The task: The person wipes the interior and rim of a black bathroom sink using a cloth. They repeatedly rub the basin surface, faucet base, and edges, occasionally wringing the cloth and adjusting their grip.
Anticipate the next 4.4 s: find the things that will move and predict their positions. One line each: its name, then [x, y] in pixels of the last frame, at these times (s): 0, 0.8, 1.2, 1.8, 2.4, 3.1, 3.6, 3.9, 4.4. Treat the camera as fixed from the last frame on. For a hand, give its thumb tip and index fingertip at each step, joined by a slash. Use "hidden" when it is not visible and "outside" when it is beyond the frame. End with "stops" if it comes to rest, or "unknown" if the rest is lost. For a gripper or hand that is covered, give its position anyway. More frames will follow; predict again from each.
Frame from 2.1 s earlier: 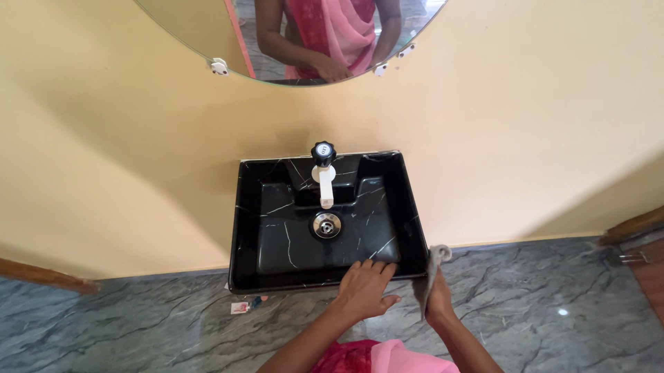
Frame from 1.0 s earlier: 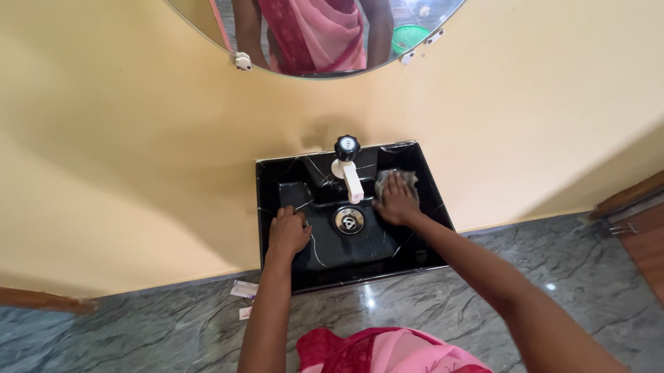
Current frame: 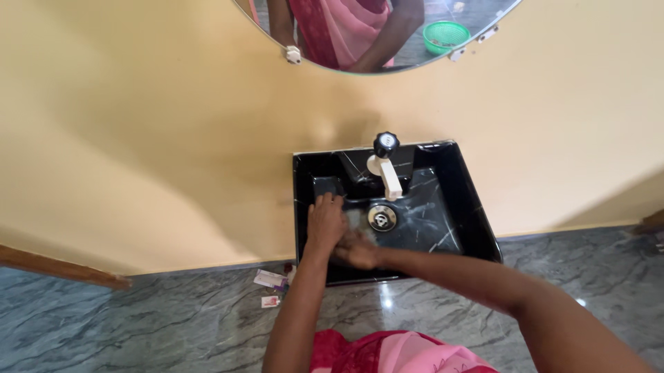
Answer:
grey cloth: [356, 229] [327, 183] [350, 209] [349, 167] [376, 192] [396, 164] [395, 176] [362, 188] [382, 185]
left hand: [341, 213]/[341, 200] [335, 207]/[335, 196] [340, 195]/[341, 193] [342, 206]/[336, 187] [350, 213]/[345, 206] [384, 197]/[362, 169] [399, 200]/[373, 170] [374, 198]/[334, 184] [358, 172]/[339, 175]
right hand: [334, 254]/[330, 235] [322, 208]/[318, 186] [358, 212]/[352, 193] [346, 176]/[349, 152] [398, 192]/[401, 169] [399, 169]/[404, 152] [400, 182]/[399, 162] [398, 186]/[397, 175] [408, 164]/[409, 160]

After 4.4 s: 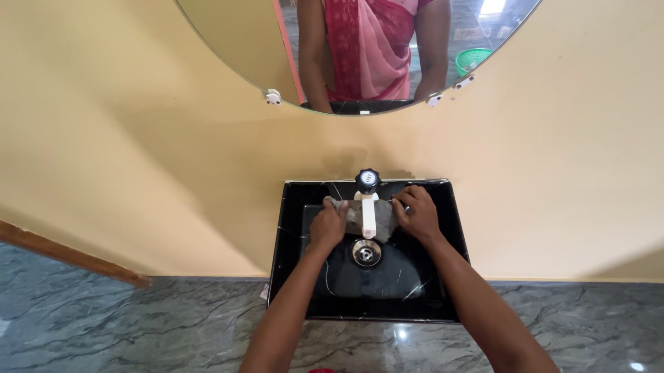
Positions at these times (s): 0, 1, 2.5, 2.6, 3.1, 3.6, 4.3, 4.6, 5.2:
grey cloth: [368, 220] [282, 270] [289, 302] [299, 305] [438, 348] outside [378, 318] [351, 309] [367, 309]
left hand: [346, 204]/[330, 205] [283, 282]/[257, 262] [300, 309]/[284, 285] [321, 310]/[300, 290] outside/[422, 318] outside/[422, 363] [355, 307]/[346, 279] [317, 324]/[323, 304] [351, 322]/[343, 314]
right hand: [393, 201]/[395, 197] [398, 191]/[400, 190] [403, 253]/[400, 249] [402, 297]/[399, 283] [438, 344]/[432, 330] [478, 346]/[459, 347] [406, 303]/[414, 275] [341, 324]/[348, 309] [355, 332]/[359, 306]

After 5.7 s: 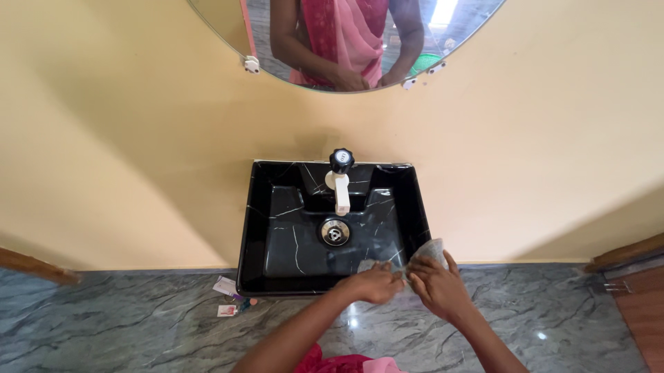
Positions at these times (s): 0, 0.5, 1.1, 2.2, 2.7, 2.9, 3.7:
grey cloth: [413, 264] [390, 222] [414, 197] [347, 240] [325, 233] [322, 234] [274, 260]
left hand: [404, 282]/[401, 273] [389, 239]/[383, 210] [391, 220]/[383, 187] [345, 267]/[332, 228] [325, 260]/[317, 218] [323, 259]/[314, 218] [272, 262]/[244, 227]
right hand: [411, 278]/[408, 271] [397, 235]/[397, 223] [382, 208]/[386, 194] [336, 262]/[336, 233] [318, 251]/[323, 221] [315, 249]/[320, 220] [271, 273]/[271, 266]

